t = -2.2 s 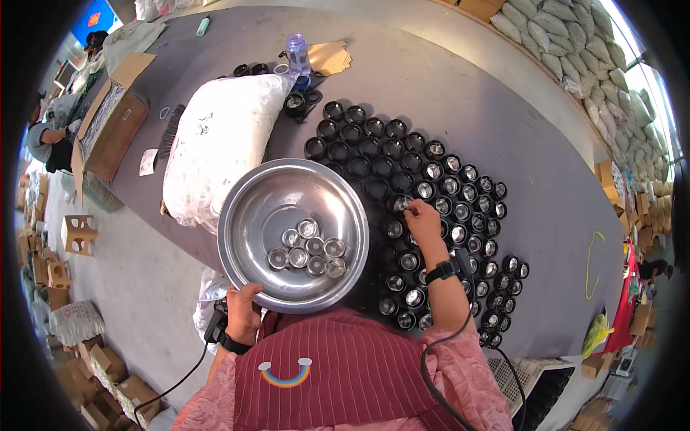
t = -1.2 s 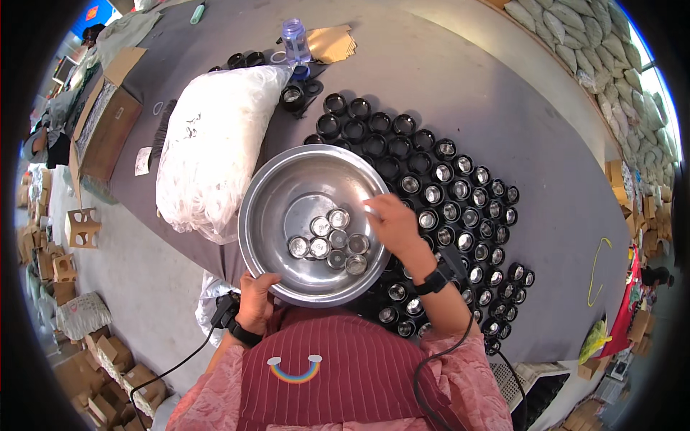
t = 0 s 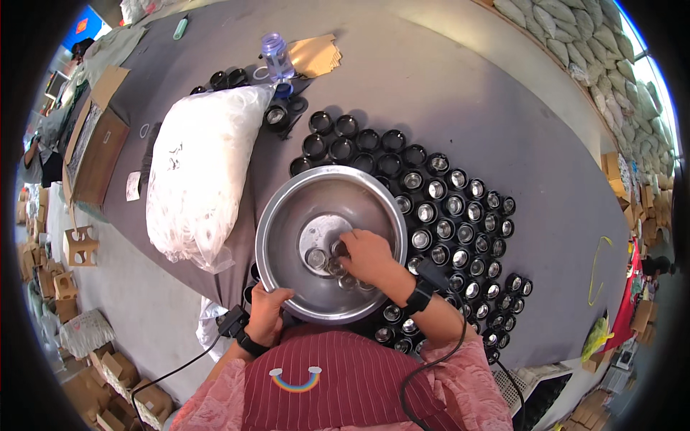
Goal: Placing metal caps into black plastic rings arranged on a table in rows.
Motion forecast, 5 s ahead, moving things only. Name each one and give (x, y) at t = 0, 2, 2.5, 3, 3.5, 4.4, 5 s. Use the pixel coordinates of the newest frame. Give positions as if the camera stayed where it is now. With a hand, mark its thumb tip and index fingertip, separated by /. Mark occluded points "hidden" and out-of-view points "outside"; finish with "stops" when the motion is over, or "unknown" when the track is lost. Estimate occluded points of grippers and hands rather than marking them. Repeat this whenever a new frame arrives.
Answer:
large steel bowl: (331, 244) (301, 236) (308, 238) (315, 261) (286, 254) (291, 270) (252, 303)
small metal cap: hidden (409, 154) (391, 164) stops
small metal cap: hidden hidden hidden (336, 266) (387, 188) (378, 191) (378, 191)
left hand: (291, 292)/(289, 273) (270, 291)/(268, 273) (275, 291)/(272, 274) (280, 312)/(278, 294) (255, 307)/(251, 291) (258, 323)/(255, 307) (228, 357)/(222, 337)
right hand: (342, 258)/(342, 239) (400, 159)/(411, 144) (350, 250)/(337, 229) (345, 276)/(336, 258) (388, 201)/(403, 178) (333, 285)/(322, 263) (408, 281)/(408, 277)

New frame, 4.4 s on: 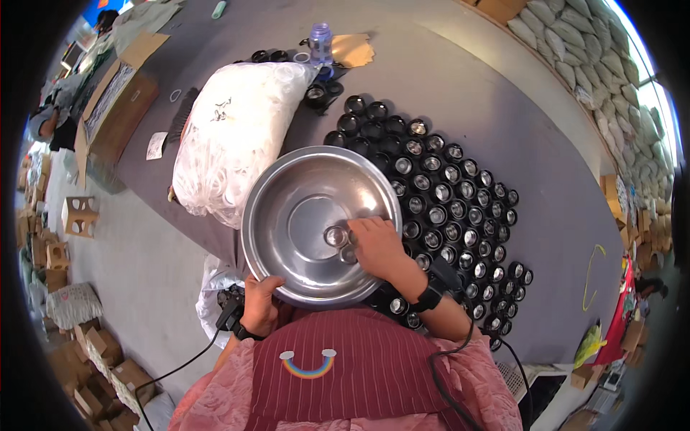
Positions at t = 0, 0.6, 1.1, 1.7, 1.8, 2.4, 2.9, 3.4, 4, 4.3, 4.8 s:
large steel bowl: (321, 226) (271, 263) (295, 266) (297, 271) (281, 273) (292, 277) (270, 286) (233, 324) (254, 336) (263, 333) (262, 315)
small metal cap: hidden (420, 255) (401, 263) hidden hidden hidden hidden hidden hidden hidden hidden
small metal cap: hidden (298, 267) (321, 276) (387, 273) (398, 277) (384, 285) (384, 285) hidden hidden hidden hidden
small metal cap: hidden (302, 285) (324, 292) (326, 295) (311, 294) (323, 300) (382, 298) (374, 296) hidden hidden hidden
left hand: (281, 278)/(279, 262) (238, 319)/(233, 298) (260, 321)/(256, 303) (260, 323)/(257, 306) (250, 323)/(245, 307) (260, 331)/(253, 314) (243, 338)/(235, 318) (221, 367)/(221, 357) (247, 363)/(250, 357) (254, 360)/(261, 357) (229, 323)/(204, 316)
right hand: (358, 246)/(351, 223) (425, 252)/(425, 248) (349, 289)/(353, 274) (381, 280)/(393, 261) (394, 280)/(406, 263) (326, 308)/(327, 291) (378, 299)/(386, 289) (378, 298)/(380, 294) (287, 334)/(294, 318) (281, 329)/(282, 327) (271, 316)/(274, 313)

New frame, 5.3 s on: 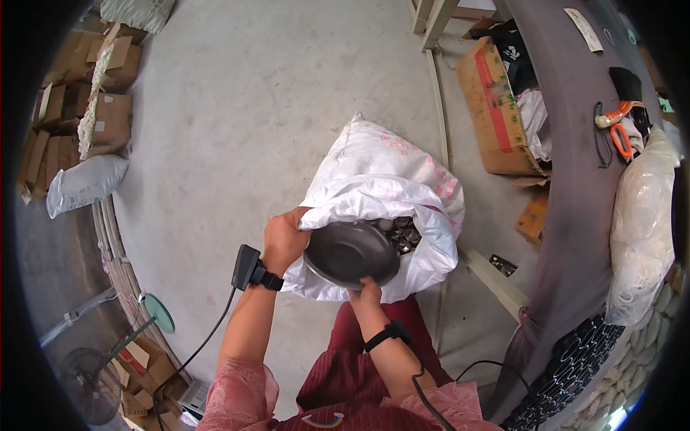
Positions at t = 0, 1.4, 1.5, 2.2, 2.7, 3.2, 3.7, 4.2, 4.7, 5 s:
large steel bowl: (351, 254) (361, 225) (350, 234) (377, 278) (389, 294) (495, 406) (521, 382) (517, 374) (554, 397) (569, 399)
white woven sack of metal caps: (377, 203) (422, 242) (410, 255) (416, 406) stops
small metal cap: hidden hidden hidden hidden hidden outside outside (533, 409) stops
left hand: (311, 220)/(312, 210) (329, 205)/(320, 186) (313, 214)/(304, 194) (296, 310)/(277, 279) (331, 365)/(331, 328) outside/(399, 430) outside/(426, 411) outside/(414, 413) outside outside
right hand: (361, 275)/(364, 268) (387, 238)/(390, 226) (379, 246)/(381, 233) (418, 312)/(415, 289) (442, 350)/(448, 319) (550, 429)/(567, 423) (580, 418)/(584, 413) (533, 398)/(537, 393) (550, 385)/(554, 383) outside

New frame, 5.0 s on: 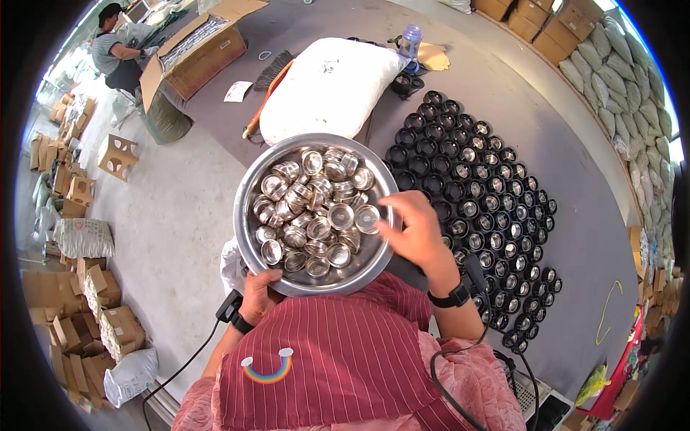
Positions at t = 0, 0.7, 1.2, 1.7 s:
small metal cap: (368, 219) (443, 196) (443, 209) (440, 213)
right hand: (381, 225)/(386, 202) (436, 203)/(442, 183) (439, 215)/(447, 199) (452, 194)/(461, 182)

